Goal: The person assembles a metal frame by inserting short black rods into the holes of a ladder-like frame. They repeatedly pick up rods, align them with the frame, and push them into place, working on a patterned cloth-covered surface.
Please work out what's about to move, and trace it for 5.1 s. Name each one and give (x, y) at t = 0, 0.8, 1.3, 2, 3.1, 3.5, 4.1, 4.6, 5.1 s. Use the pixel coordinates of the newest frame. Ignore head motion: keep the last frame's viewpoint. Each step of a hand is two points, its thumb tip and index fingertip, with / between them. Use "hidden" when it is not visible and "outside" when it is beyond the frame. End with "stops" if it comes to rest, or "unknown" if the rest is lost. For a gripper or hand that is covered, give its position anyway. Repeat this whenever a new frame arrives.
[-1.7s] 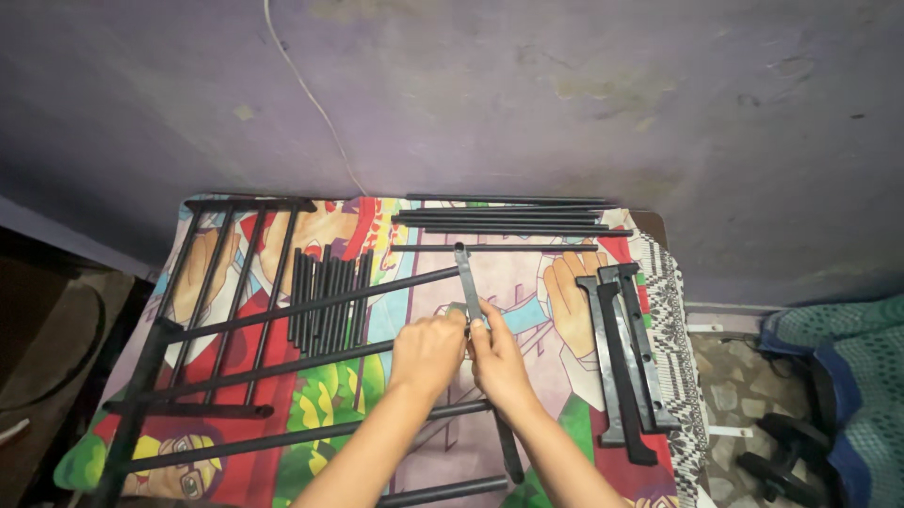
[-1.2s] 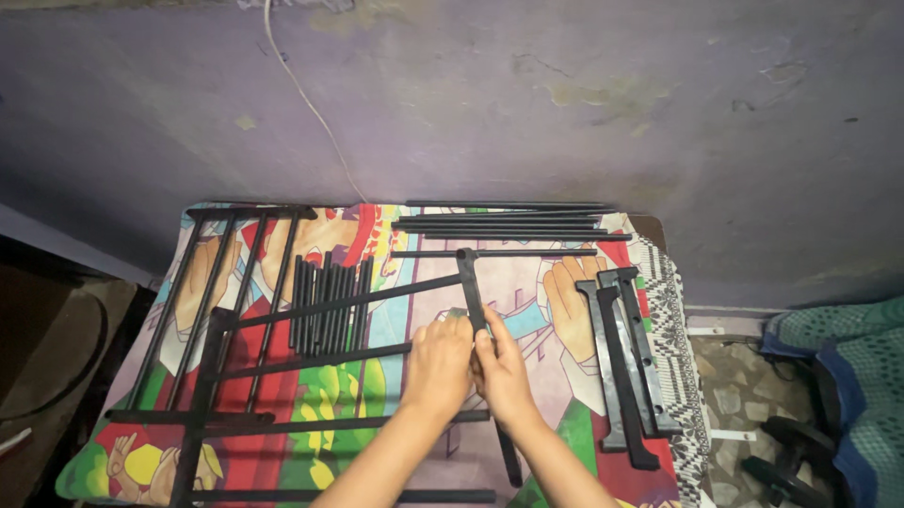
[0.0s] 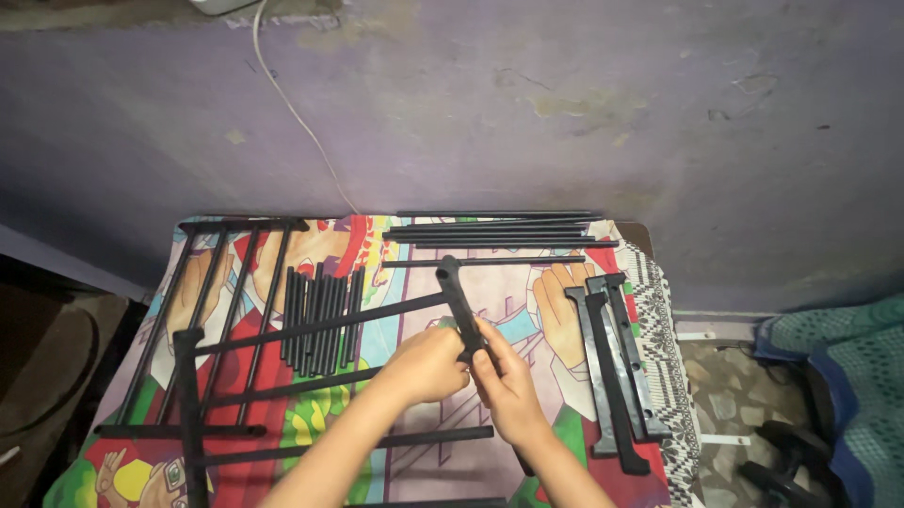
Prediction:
black plastic side bar: (484, 360) (502, 355) (513, 377) (597, 389) (637, 353) (624, 362) (633, 358) stops
black plastic side bar: (191, 423) (233, 394) (151, 437) (258, 381) (369, 326) (346, 357) (341, 362) (370, 326) (386, 323)
long black rod: (322, 326) (356, 299) (324, 335) (379, 324) (466, 313) (464, 315) (462, 315) (516, 303) (537, 294)
long black rod: (332, 381) (363, 363) (330, 406) (394, 372) (456, 354) (457, 355) (454, 355) (504, 355) (529, 349)
long black rod: (346, 446) (375, 422) (343, 474) (413, 414) (449, 396) (448, 397) (446, 400) (478, 408) (501, 405)
long black rod: (424, 504) (378, 484) (402, 477) (433, 467) (445, 451) (448, 447) (428, 447) (421, 441) (426, 438)
left hand: (461, 367)/(465, 355) (467, 364)/(477, 337) (465, 305)/(451, 300) (509, 322)/(493, 320) (552, 340)/(548, 316) (449, 329)/(434, 305) (337, 369)/(329, 371) (365, 325)/(373, 350) (381, 321)/(394, 344)
right hand: (476, 353)/(473, 320) (496, 340)/(494, 309) (493, 313)/(481, 297) (646, 311)/(624, 297) (619, 348)/(637, 323) (614, 350)/(633, 329) (424, 398)/(432, 389) (375, 351)/(380, 375) (376, 353)/(394, 363)

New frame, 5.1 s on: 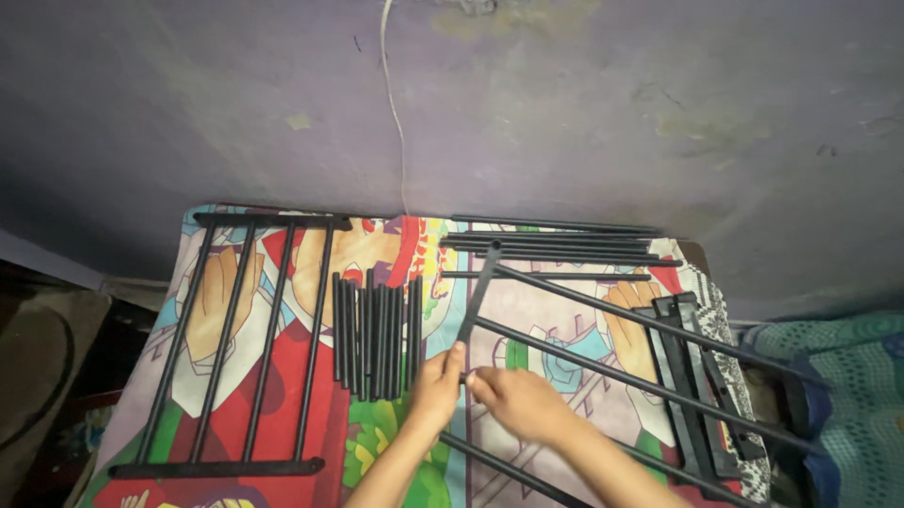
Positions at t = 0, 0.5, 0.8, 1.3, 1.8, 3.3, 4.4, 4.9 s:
black plastic side bar: (462, 346) (428, 340) (435, 335) (470, 371) (474, 370) (447, 371) (473, 365) (416, 353)
long black rod: (650, 325) (599, 295) (629, 322) (654, 375) (677, 379) (594, 340) (636, 366) (658, 328)
long black rod: (643, 384) (582, 349) (603, 375) (635, 421) (656, 418) (662, 302) (565, 248) hidden
long black rod: (614, 444) (676, 432) (686, 418) (652, 395) (656, 424) (662, 297) (565, 240) hidden
long black rod: (530, 480) (518, 460) (508, 475) (454, 484) (442, 476) hidden hidden hidden
left hand: (460, 344)/(468, 368) (433, 330)/(435, 362) (430, 337)/(429, 371) (474, 358)/(486, 374) (481, 348)/(487, 372) (445, 357)/(455, 383) (477, 326)/(488, 349) (411, 303)/(425, 337)
right hand: (469, 385)/(482, 394) (501, 384)/(513, 377) (520, 344)/(521, 318) (489, 362)/(504, 360) (505, 372)/(506, 359) (544, 282)/(549, 265) (499, 322)/(504, 348) (524, 305)/(533, 302)

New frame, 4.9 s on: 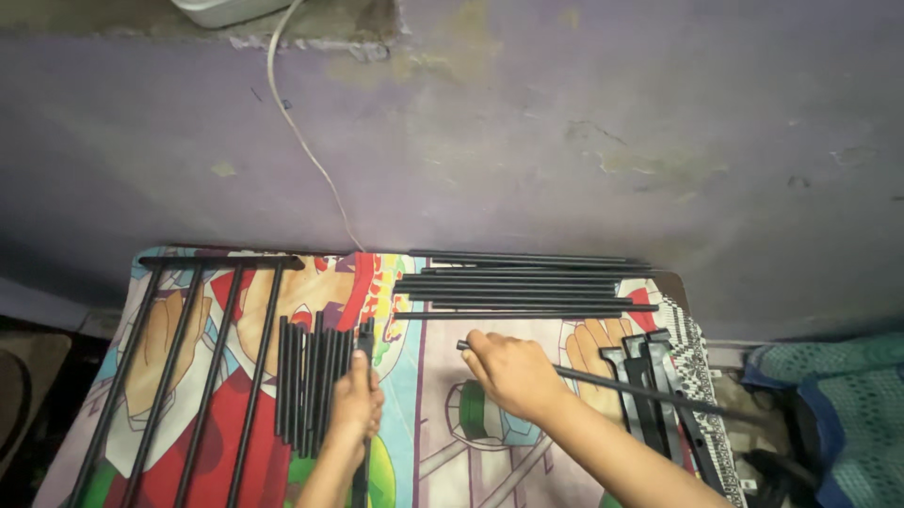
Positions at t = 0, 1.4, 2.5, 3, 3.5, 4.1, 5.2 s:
black plastic side bar: (363, 409) (388, 368) (355, 397) (499, 405) (597, 443) (627, 430) (630, 421)
long black rod: (607, 382) (526, 299) hidden hidden hidden hidden hidden
long black rod: hidden (569, 439) (524, 282) (514, 291) (514, 291) hidden hidden
left hand: (358, 355)/(373, 391) (392, 376)/(408, 387) (357, 418)/(370, 437) (489, 420)/(493, 412) (583, 455)/(573, 436) (611, 457)/(576, 415) (364, 424)/(322, 400)
right hand: (467, 360)/(477, 355) (413, 452)/(421, 470) (459, 327)/(435, 301) (495, 423)/(487, 411) (676, 444)/(699, 422) (679, 457)/(692, 422) (437, 478)/(427, 448)

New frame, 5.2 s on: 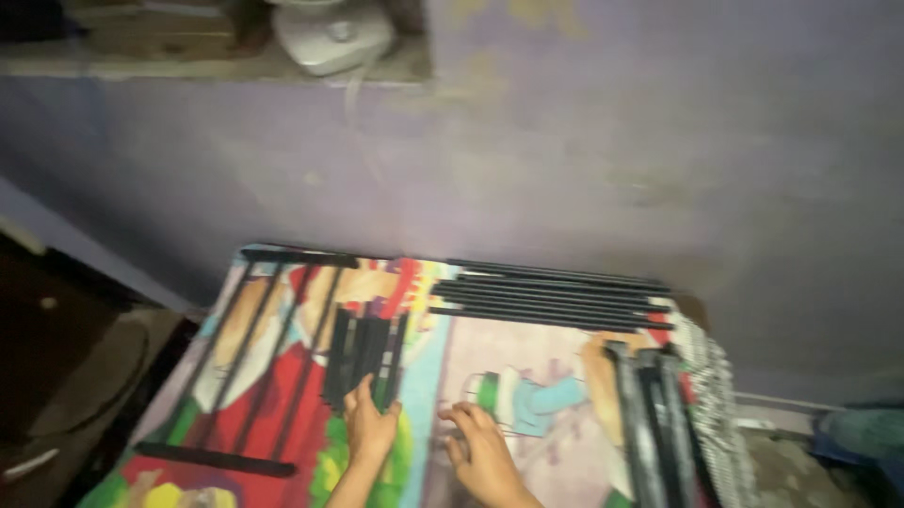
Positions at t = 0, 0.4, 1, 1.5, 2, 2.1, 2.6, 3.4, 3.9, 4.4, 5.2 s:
black plastic side bar: (299, 258) (299, 258) (470, 323) (567, 439) (576, 476) (577, 479) (568, 468) (567, 466) (569, 467) (581, 465) (573, 456)
black plastic side bar: (215, 459) (215, 459) (170, 386) (297, 415) (314, 430) (320, 436) (307, 416) (307, 432) (299, 419) (330, 429) (329, 420)
long black rod: (206, 350) (206, 350) (276, 299) (421, 358) (438, 383) (444, 384) (439, 369) (431, 381) (435, 366) (459, 363) (453, 360)
long black rod: (240, 353) (240, 353) (308, 343) (421, 412) (425, 439) (429, 441) (422, 422) (422, 434) (418, 420) (441, 420) (435, 413)
long black rod: (274, 357) (274, 357) (336, 387) (423, 462) (423, 502) (424, 502) (414, 483) (416, 493) (410, 478) (434, 478) (430, 470)
long black rod: (309, 361) (309, 361) (362, 398) outside outside outside outside outside outside outside outside
left hand: (397, 403)/(366, 376) (332, 399)/(289, 360) (288, 407)/(307, 386) (474, 421)/(483, 378) (571, 397)/(571, 396) (570, 402)/(569, 398) (570, 397)/(568, 393) (555, 405)/(551, 397) (564, 391)/(564, 387) (574, 404)/(584, 364) (571, 450)/(565, 437)
right hand: (449, 445)/(444, 417) (375, 424)/(370, 401) (457, 322)/(477, 295) (557, 404)/(551, 395) (594, 431)/(586, 416) (594, 433)/(587, 418) (588, 427)/(578, 416) (578, 426)/(570, 409) (583, 424)/(571, 410) (592, 420)/(582, 407) (593, 419)/(579, 404)

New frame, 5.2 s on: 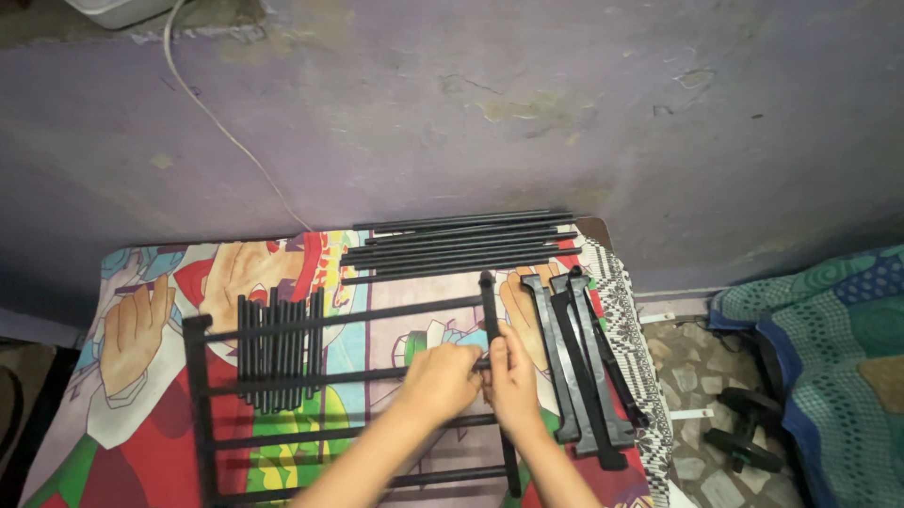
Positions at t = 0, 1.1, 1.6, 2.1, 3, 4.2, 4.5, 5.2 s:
black plastic side bar: (500, 378) (501, 371) (496, 347) (494, 348) (514, 330) (544, 367) (547, 354) (547, 354)
black plastic side bar: (202, 416) (248, 388) (197, 402) (196, 408) (212, 401) (244, 422) (250, 414) (321, 363)
long black rod: (343, 319) (373, 300) (358, 298) (360, 313) (366, 332) (360, 328) (364, 326) (485, 304)
long black rod: (346, 377) (370, 346) (355, 337) (355, 344) (361, 362) (364, 370) (371, 368) (477, 361)
long black rod: (353, 432) (368, 401) (343, 387) (344, 390) (345, 394) (366, 416) (380, 413) (458, 420)
long black rod: (360, 484) (368, 457) (336, 447) (333, 448) (340, 428) (370, 466) (384, 464) (366, 456)
left hand: (480, 375)/(473, 364) (473, 406)/(473, 395) (476, 377)/(464, 378) (477, 375)/(477, 375) (490, 386)/(491, 362) (455, 432)/(452, 400) (269, 420)/(234, 411) (322, 365)/(324, 377)
right hand: (497, 341)/(485, 330) (504, 328)/(496, 311) (494, 361)/(484, 353) (499, 361)/(483, 351) (513, 348)/(497, 334) (521, 390)/(528, 353) (430, 416)/(429, 391) (336, 394)/(350, 414)

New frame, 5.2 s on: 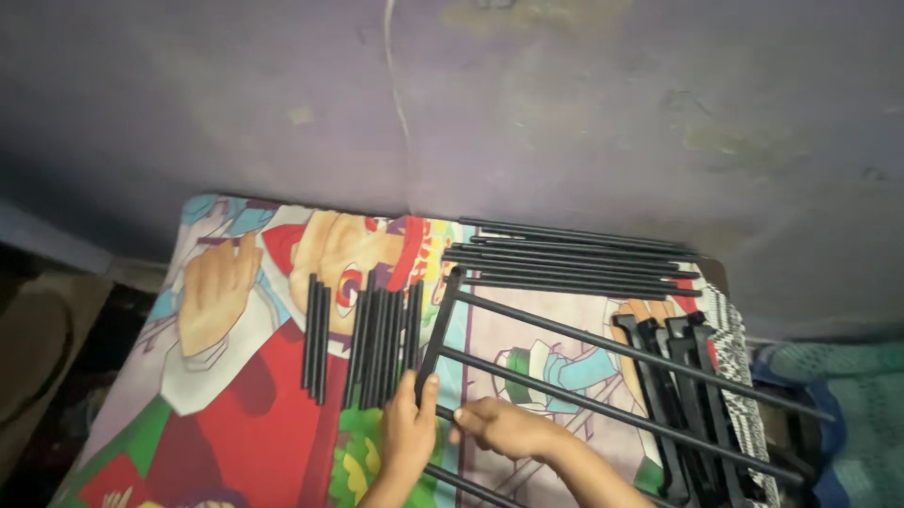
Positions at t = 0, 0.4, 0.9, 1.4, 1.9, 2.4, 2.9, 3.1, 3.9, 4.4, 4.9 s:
black plastic side bar: (427, 374) (477, 357) (444, 359) (457, 371) (472, 369) (489, 352) (459, 348) (456, 343) (433, 333) (446, 318) (396, 294)
long black rod: (636, 353) (681, 343) (590, 304) (607, 334) (652, 352) (672, 344) (647, 265) (609, 240) stops
long black rod: (614, 412) (657, 399) (585, 354) (603, 382) (611, 396) (613, 384) (618, 359) (616, 350) (645, 283) (605, 274) (605, 274)
long black rod: (579, 468) (630, 453) (661, 433) (623, 252) (604, 243) (604, 243) hidden hidden hidden hidden hidden
long black rod: (480, 491) (508, 472) (504, 456) hidden hidden hidden hidden hidden hidden (607, 363) (629, 329)
left hand: (432, 378)/(425, 388) (485, 364)/(471, 375) (458, 350)/(449, 363) (464, 374)/(460, 389) (483, 345)/(481, 359) (500, 325)/(495, 347) (461, 311)/(463, 337) (460, 312)/(464, 338) (435, 299)/(442, 333) (437, 271)/(450, 296) (404, 282)/(406, 300)
right hand: (455, 417)/(462, 440) (509, 420)/(526, 413) (549, 405)/(558, 394) (538, 263)/(530, 235) (510, 313)/(512, 330) (522, 294)/(522, 312) (531, 258)/(523, 245) (515, 264)/(502, 245) (546, 283)/(544, 272) (501, 372)/(505, 387) (515, 355)/(529, 345)

